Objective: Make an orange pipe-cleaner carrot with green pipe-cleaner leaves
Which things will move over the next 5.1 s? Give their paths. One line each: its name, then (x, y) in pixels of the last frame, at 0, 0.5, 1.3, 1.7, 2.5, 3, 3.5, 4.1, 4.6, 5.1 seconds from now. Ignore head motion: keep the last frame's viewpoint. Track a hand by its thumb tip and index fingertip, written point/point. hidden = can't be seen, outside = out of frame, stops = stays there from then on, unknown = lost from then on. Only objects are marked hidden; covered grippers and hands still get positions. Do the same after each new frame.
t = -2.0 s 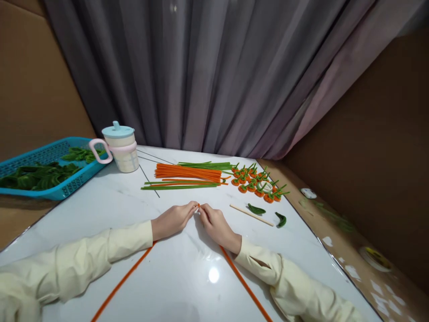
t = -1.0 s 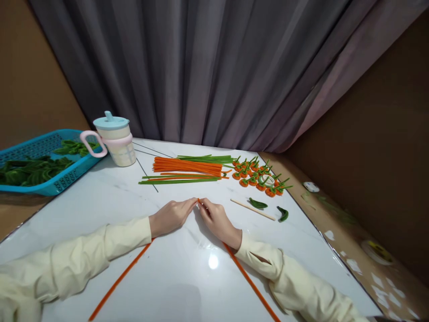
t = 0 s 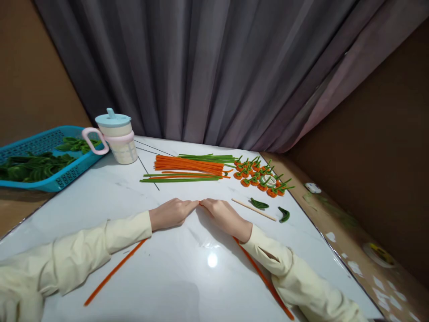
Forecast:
orange pipe cleaner: (136, 249) (125, 240) (122, 240) (121, 240) (117, 245) (120, 244) (119, 244) (200, 198) (152, 182) (109, 204)
orange pipe cleaner: (248, 256) (257, 263) (254, 257) (249, 250) (262, 260) (243, 202) (246, 203) (267, 206) (295, 213) (268, 188)
left hand: (184, 209)/(199, 205) (193, 209)/(197, 213) (195, 210)/(196, 215) (194, 213)/(198, 217) (194, 212)/(197, 213) (195, 207)/(197, 211) (199, 207)/(194, 215) (193, 200)/(198, 199) (203, 191)/(206, 193) (204, 201)/(199, 210)
right hand: (205, 207)/(201, 209) (207, 210)/(198, 205) (205, 212)/(198, 213) (200, 213)/(198, 218) (206, 210)/(205, 212) (204, 207)/(203, 205) (213, 207)/(207, 214) (215, 198)/(208, 204) (210, 187)/(207, 194) (211, 195)/(206, 199)

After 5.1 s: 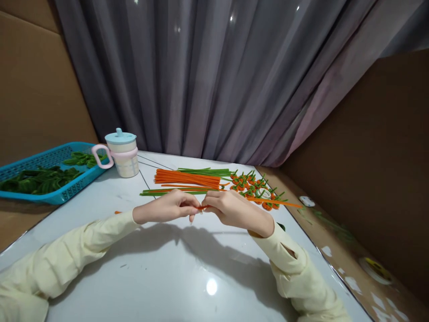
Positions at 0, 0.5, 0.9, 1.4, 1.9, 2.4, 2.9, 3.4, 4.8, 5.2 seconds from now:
orange pipe cleaner: (119, 213) (199, 217) (202, 226) (138, 210) (130, 211) (202, 209) (202, 209) (202, 214) (198, 212) (196, 186)
orange pipe cleaner: (258, 199) (247, 193) (242, 195) (267, 196) (260, 203) (270, 210) (266, 203) (261, 202) (263, 193) (243, 176)
left hand: (201, 211)/(197, 220) (200, 219)/(196, 228) (200, 226)/(198, 236) (198, 222)/(201, 232) (200, 217)/(199, 228) (198, 209)/(195, 222) (198, 209)/(196, 219) (197, 212)/(195, 222) (198, 215)/(190, 219) (183, 194)/(174, 200)
right hand: (208, 206)/(204, 210) (213, 210)/(203, 221) (218, 218)/(205, 231) (208, 222)/(205, 227) (210, 212)/(211, 224) (219, 208)/(207, 213) (219, 205)/(211, 213) (206, 211)/(211, 216) (214, 210)/(218, 217) (249, 173)/(247, 175)

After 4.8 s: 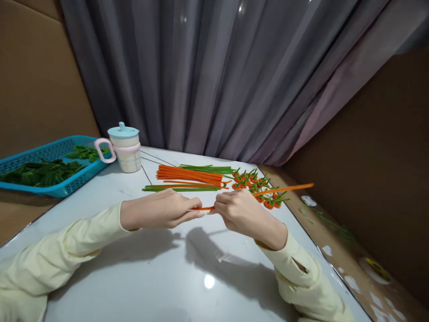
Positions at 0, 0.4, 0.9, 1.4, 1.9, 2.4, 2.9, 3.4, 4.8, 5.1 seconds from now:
orange pipe cleaner: (199, 209) (198, 183) (212, 205) (205, 190) (180, 192) stops
orange pipe cleaner: (267, 192) (246, 175) (246, 140) (230, 167) (204, 163) (200, 163) (196, 163) stops
wooden stick: hidden (250, 221) (250, 221) (229, 209) (185, 225) (191, 223) (194, 223) (223, 229) (222, 227) (223, 225)
left hand: (200, 213)/(191, 217) (184, 190)/(175, 196) (185, 223)/(173, 228) (196, 219)/(186, 223) (189, 225)/(189, 228) (192, 227)/(193, 230) (192, 226)/(187, 230) (192, 222)/(184, 224) (186, 222)/(191, 225) (187, 223)/(192, 226)
right hand: (215, 207)/(220, 215) (253, 171)/(250, 174) (246, 175)/(234, 157) (239, 214)/(235, 215) (188, 232)/(187, 236) (190, 232)/(188, 235) (188, 229)/(189, 235) (191, 228)/(192, 231) (192, 227)/(192, 227) (193, 227)/(193, 226)

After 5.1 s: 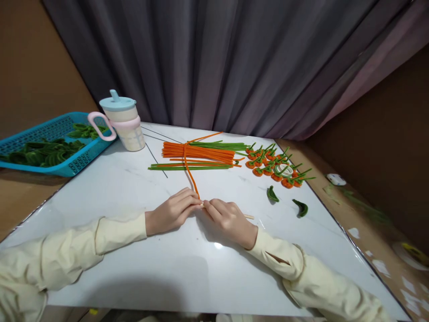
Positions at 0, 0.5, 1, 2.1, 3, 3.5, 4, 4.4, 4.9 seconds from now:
orange pipe cleaner: (190, 174) (191, 174) (194, 175) (193, 173) (186, 170) (187, 168) (189, 166) (186, 164) (153, 121)
wooden stick: (247, 216) (247, 217) (211, 213) (211, 208) (235, 199) (237, 197) (242, 190) (244, 186) outside
left hand: (198, 206)/(203, 209) (198, 208)/(205, 211) (193, 214)/(206, 215) (196, 206)/(203, 206) (195, 198)/(202, 199) (200, 200)/(203, 199) (198, 196)/(205, 195) (199, 190)/(205, 189) (105, 81)/(116, 101)
right hand: (205, 210)/(205, 209) (205, 208)/(206, 213) (202, 220)/(202, 197) (202, 209)/(208, 197) (209, 198)/(208, 190) (216, 197)/(214, 197) (213, 194)/(208, 190) (209, 189)/(203, 182) (160, 147)/(161, 130)

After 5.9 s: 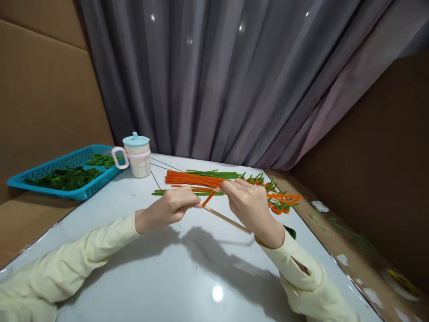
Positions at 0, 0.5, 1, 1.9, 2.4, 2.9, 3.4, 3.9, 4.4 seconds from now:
orange pipe cleaner: (210, 197) (209, 204) (206, 204) (196, 204) (210, 206) (203, 196) (197, 199) (202, 206) (206, 206)
orange pipe cleaner: (285, 198) (268, 191) (263, 200) (253, 202) (268, 196) (261, 208) (252, 210) (261, 214) hidden
wooden stick: (225, 218) (233, 239) (237, 230) (218, 192) (231, 229) (228, 195) (220, 191) (210, 212) (233, 220)
left hand: (193, 199)/(199, 209) (200, 215)/(204, 225) (202, 213)/(203, 211) (187, 188)/(196, 194) (195, 206)/(200, 218) (205, 194)/(202, 192) (195, 186)/(192, 194) (191, 200)/(197, 210) (203, 202)/(206, 207)
right hand: (231, 185)/(224, 194) (221, 187)/(219, 197) (214, 192)/(212, 199) (205, 217)/(205, 224) (223, 196)/(223, 207) (212, 192)/(216, 206) (206, 210)/(202, 213) (221, 208)/(213, 212) (207, 207)/(210, 222)

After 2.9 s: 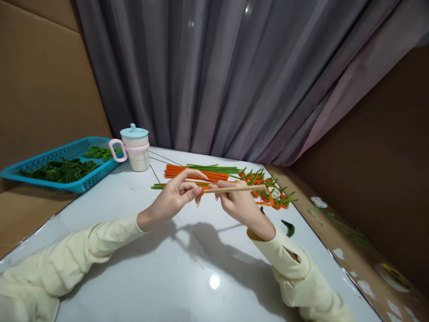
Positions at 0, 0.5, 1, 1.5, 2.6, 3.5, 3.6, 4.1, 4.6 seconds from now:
orange pipe cleaner: (204, 190) (198, 193) (203, 201) (207, 200) (207, 202) (202, 186) (199, 187) (208, 200) (197, 184)
orange pipe cleaner: (265, 203) (255, 205) (264, 208) hidden (280, 204) hidden hidden hidden hidden
wooden stick: (231, 189) (222, 185) (211, 206) (236, 215) (211, 199) (218, 172) (213, 169) (220, 217) (223, 182)
left hand: (207, 187)/(204, 186) (196, 180)/(194, 188) (192, 194)/(198, 204) (205, 196)/(208, 201) (195, 190)/(198, 198) (197, 173)/(195, 183) (194, 169)/(193, 178) (194, 198)/(201, 208) (196, 176)/(201, 181)
right hand: (214, 187)/(218, 201) (207, 205)/(203, 207) (222, 203)/(214, 206) (208, 201)/(212, 216) (222, 207)/(224, 214) (223, 194)/(215, 198) (219, 202)/(211, 206) (229, 191)/(219, 197) (215, 190)/(211, 199)

